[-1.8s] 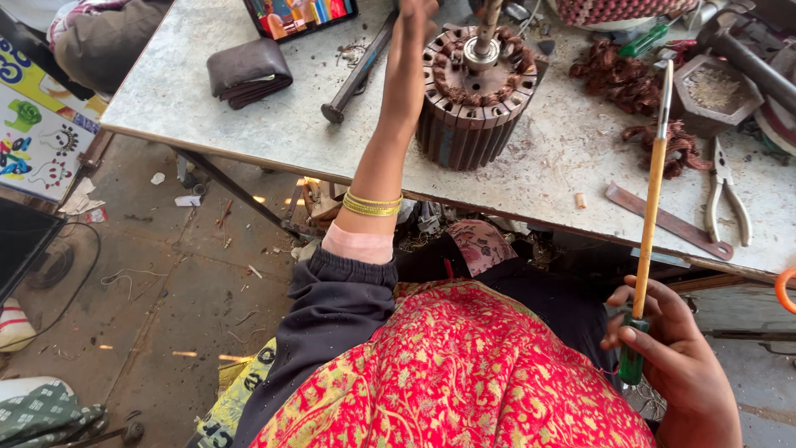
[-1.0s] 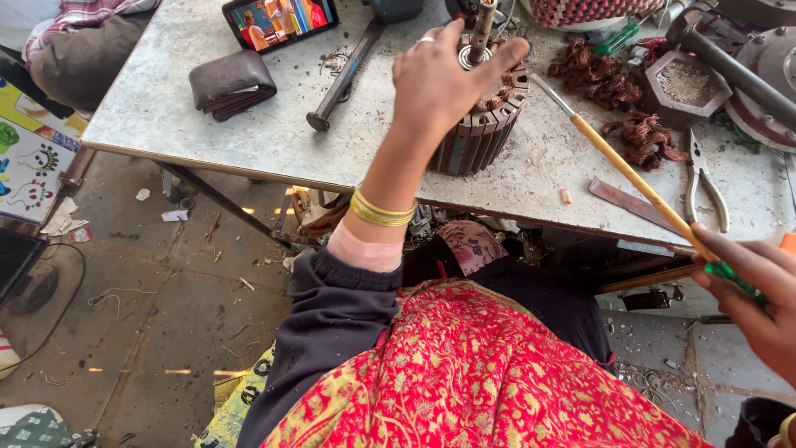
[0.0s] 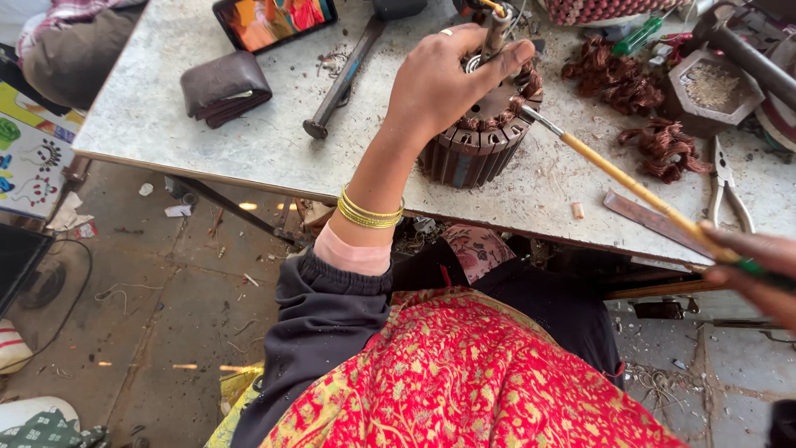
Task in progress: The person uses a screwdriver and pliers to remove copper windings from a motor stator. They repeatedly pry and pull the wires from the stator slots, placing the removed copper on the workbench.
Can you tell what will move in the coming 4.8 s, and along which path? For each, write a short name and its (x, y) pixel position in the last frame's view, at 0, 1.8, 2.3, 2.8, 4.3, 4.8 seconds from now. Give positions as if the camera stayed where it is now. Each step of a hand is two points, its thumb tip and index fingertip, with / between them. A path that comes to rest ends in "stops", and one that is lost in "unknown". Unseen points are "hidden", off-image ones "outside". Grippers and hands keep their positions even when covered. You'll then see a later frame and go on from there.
long yellow screwdriver with green handle: (653, 200) hidden (581, 224) (549, 222) (610, 220) (547, 222)
left hand: (526, 61)/(492, 73) (523, 58)/(492, 65) (522, 61)/(499, 56) (518, 59)/(491, 36) (524, 54)/(488, 32) (513, 41)/(476, 26)

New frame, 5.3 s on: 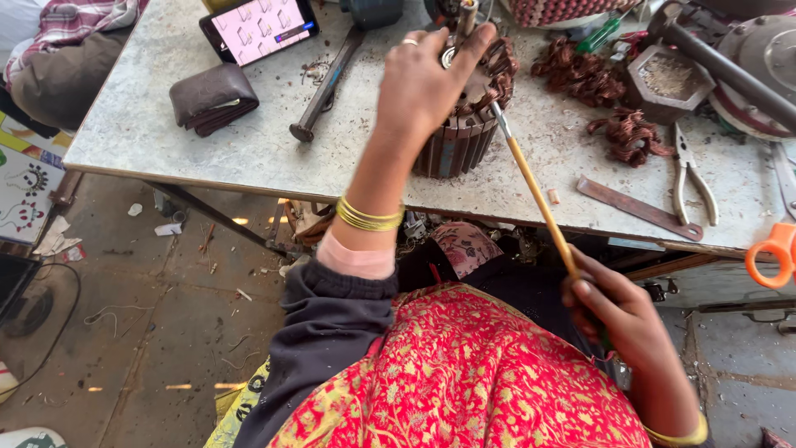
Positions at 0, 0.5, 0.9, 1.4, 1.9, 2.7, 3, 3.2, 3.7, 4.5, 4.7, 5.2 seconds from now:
long yellow screwdriver with green handle: (550, 221) (578, 224) (601, 195) (572, 198) (517, 197) (592, 211) (600, 190) (597, 189) (522, 200) (586, 218) (586, 208) (596, 199)
slotted motor stator with shaft: (458, 109) (452, 107) (441, 117) (457, 109) (455, 107) (450, 112) (451, 111) (453, 109) (452, 108) (454, 107) (444, 115) (454, 112)
left hand: (490, 45)/(442, 34) (479, 46)/(442, 21) (468, 71)/(436, 33) (472, 43)/(453, 26) (475, 39)/(433, 18) (471, 35)/(432, 18) (474, 40)/(435, 19) (475, 42)/(437, 22) (474, 34)/(439, 19) (479, 47)/(430, 14) (471, 59)/(441, 16) (474, 56)/(451, 25)
right hand: (582, 290)/(572, 252) (627, 314)/(630, 262) (684, 278)/(667, 230) (618, 276)/(617, 233) (534, 273)/(526, 239) (651, 293)/(649, 244) (678, 282)/(664, 226) (657, 273)/(645, 214) (536, 274)/(540, 238) (635, 311)/(635, 255) (659, 302)/(651, 246) (666, 296)/(653, 241)

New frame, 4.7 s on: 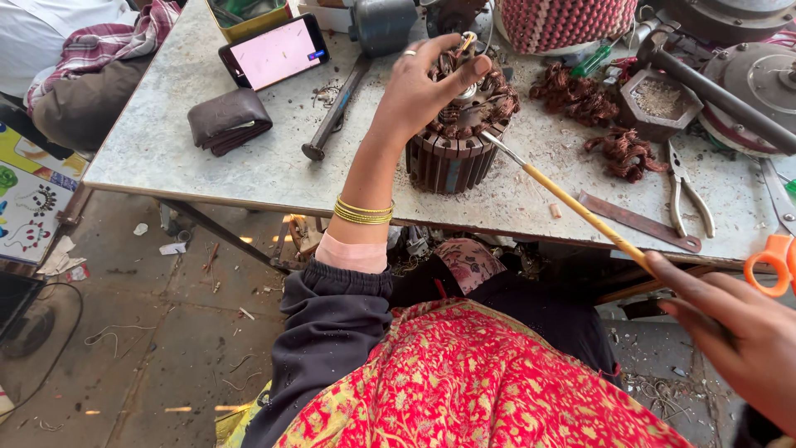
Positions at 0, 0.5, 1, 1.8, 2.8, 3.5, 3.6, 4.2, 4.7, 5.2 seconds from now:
long yellow screwdriver with green handle: (595, 220) (604, 212) (519, 221) (594, 224) (621, 240) (647, 236) (640, 236) (558, 214) (580, 210) (531, 204)
left hand: (483, 78)/(453, 39) (486, 75)/(462, 48) (482, 65)/(454, 51) (488, 67)/(428, 28) (493, 95)/(474, 60) (496, 97)/(479, 60) (496, 98)/(479, 61) (498, 88)/(475, 52) (477, 77)/(461, 54) (481, 74)/(459, 58)
right hand: (669, 312)/(660, 256) (676, 307)/(662, 252) (532, 288)/(530, 255) (639, 320)/(646, 265) (713, 336)/(693, 288) (722, 286)/(739, 313) (709, 289)/(725, 304) (593, 294)/(593, 253) (628, 297)/(626, 248) (546, 287)/(554, 253)

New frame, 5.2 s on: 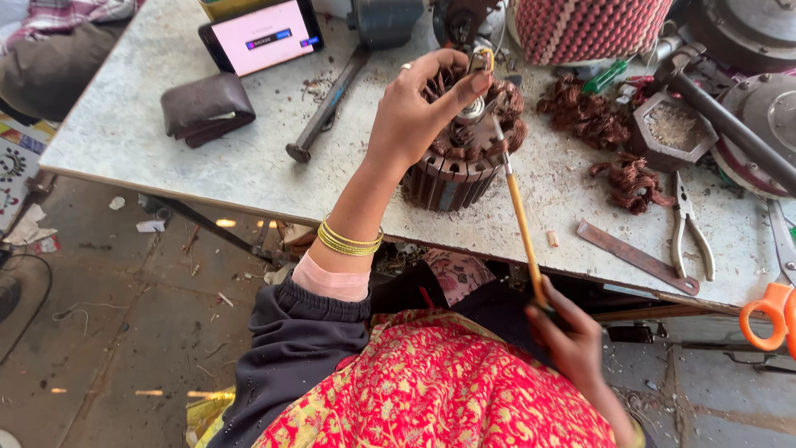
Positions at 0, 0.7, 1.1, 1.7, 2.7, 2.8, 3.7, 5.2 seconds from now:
long yellow screwdriver with green handle: (522, 224) (546, 228) (583, 299) (612, 258) (563, 246) (551, 249) (566, 278) (567, 254)
left hand: (484, 92)/(461, 68) (475, 84)/(450, 60) (472, 87)/(451, 61) (476, 86)/(454, 68) (477, 94)/(453, 70) (476, 94)/(453, 74) (477, 97)/(422, 87) (496, 86)/(475, 85)
right hand: (530, 312)/(542, 277) (576, 331)/(579, 283) (614, 388)/(615, 338) (683, 364)/(672, 306) (602, 342)/(608, 296) (577, 341)/(584, 300) (613, 378)/(617, 324) (615, 347)/(613, 307)

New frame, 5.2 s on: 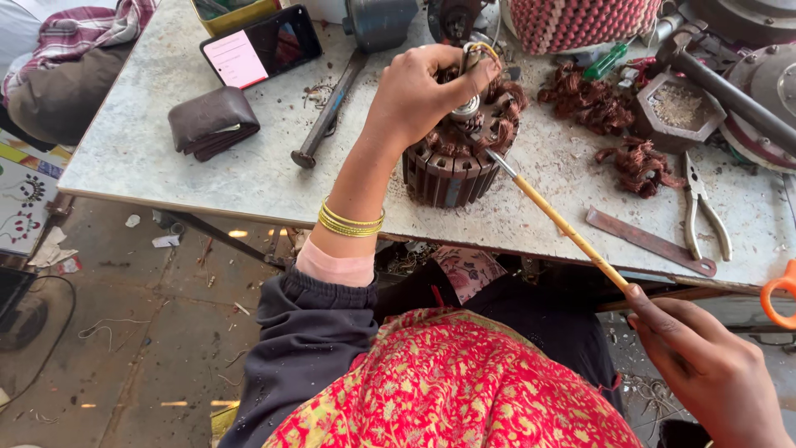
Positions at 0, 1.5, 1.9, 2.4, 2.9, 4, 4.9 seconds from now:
long yellow screwdriver with green handle: (578, 240) (604, 251) (637, 233) (612, 256) (571, 235) (577, 259) (600, 239)
slotted motor stator with shaft: (456, 142) (446, 144) (459, 148) (465, 139) (461, 134) (437, 144) (458, 143)
left hand: (493, 76)/(473, 77) (489, 72)/(434, 51) (497, 90)/(472, 66) (509, 74)/(485, 71) (502, 61)/(461, 75) (469, 55)/(427, 74) (496, 74)/(444, 87)
right hand: (635, 331)/(630, 290) (670, 346)/(664, 290) (735, 339)/(704, 270) (687, 350)/(674, 296) (632, 335)/(627, 279) (628, 364)/(628, 310) (675, 330)/(658, 272)

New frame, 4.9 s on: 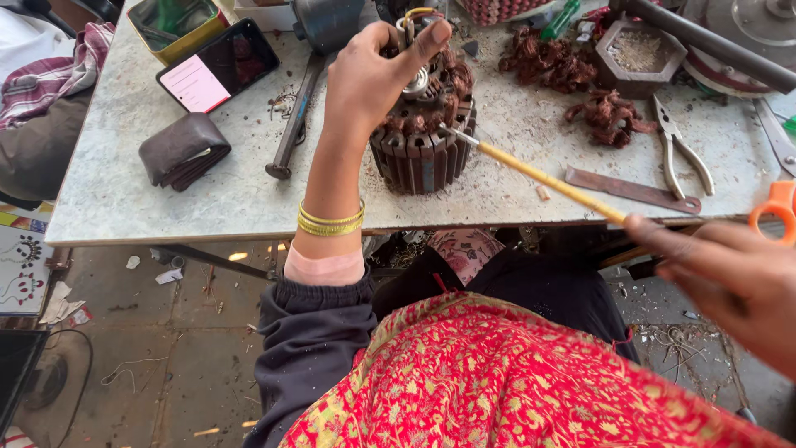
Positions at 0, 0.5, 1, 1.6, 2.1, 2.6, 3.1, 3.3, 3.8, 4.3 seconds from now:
long yellow screwdriver with green handle: (578, 197) (478, 217) (564, 228) (524, 166) (527, 168) stops
slotted motor stator with shaft: (422, 124) (417, 127) (408, 127) (410, 132) (404, 132) (413, 130) stops
small clump of copper wire: hidden hidden hidden hidden (434, 87) (557, 58) hidden hidden hidden hidden
small clump of copper wire: hidden hidden hidden hidden hidden hidden (447, 84) (450, 86) (416, 116) (468, 49)
left hand: (442, 48)/(400, 72) (438, 46)/(400, 67) (428, 39)/(378, 20) (406, 85)/(388, 32) (428, 60)/(421, 70) (431, 57)/(425, 67) (431, 59)/(425, 62) (432, 58)/(424, 64) (428, 50)/(427, 67) (430, 52)/(430, 72)
right hand: (662, 274)/(637, 219) (493, 285)/(495, 252) (592, 300)/(598, 257) (549, 202)/(538, 173) (457, 120)/(431, 98) (560, 53)/(558, 44) (429, 105)/(470, 90) (437, 99)/(466, 88) (429, 132)/(419, 106) (472, 49)/(467, 51)

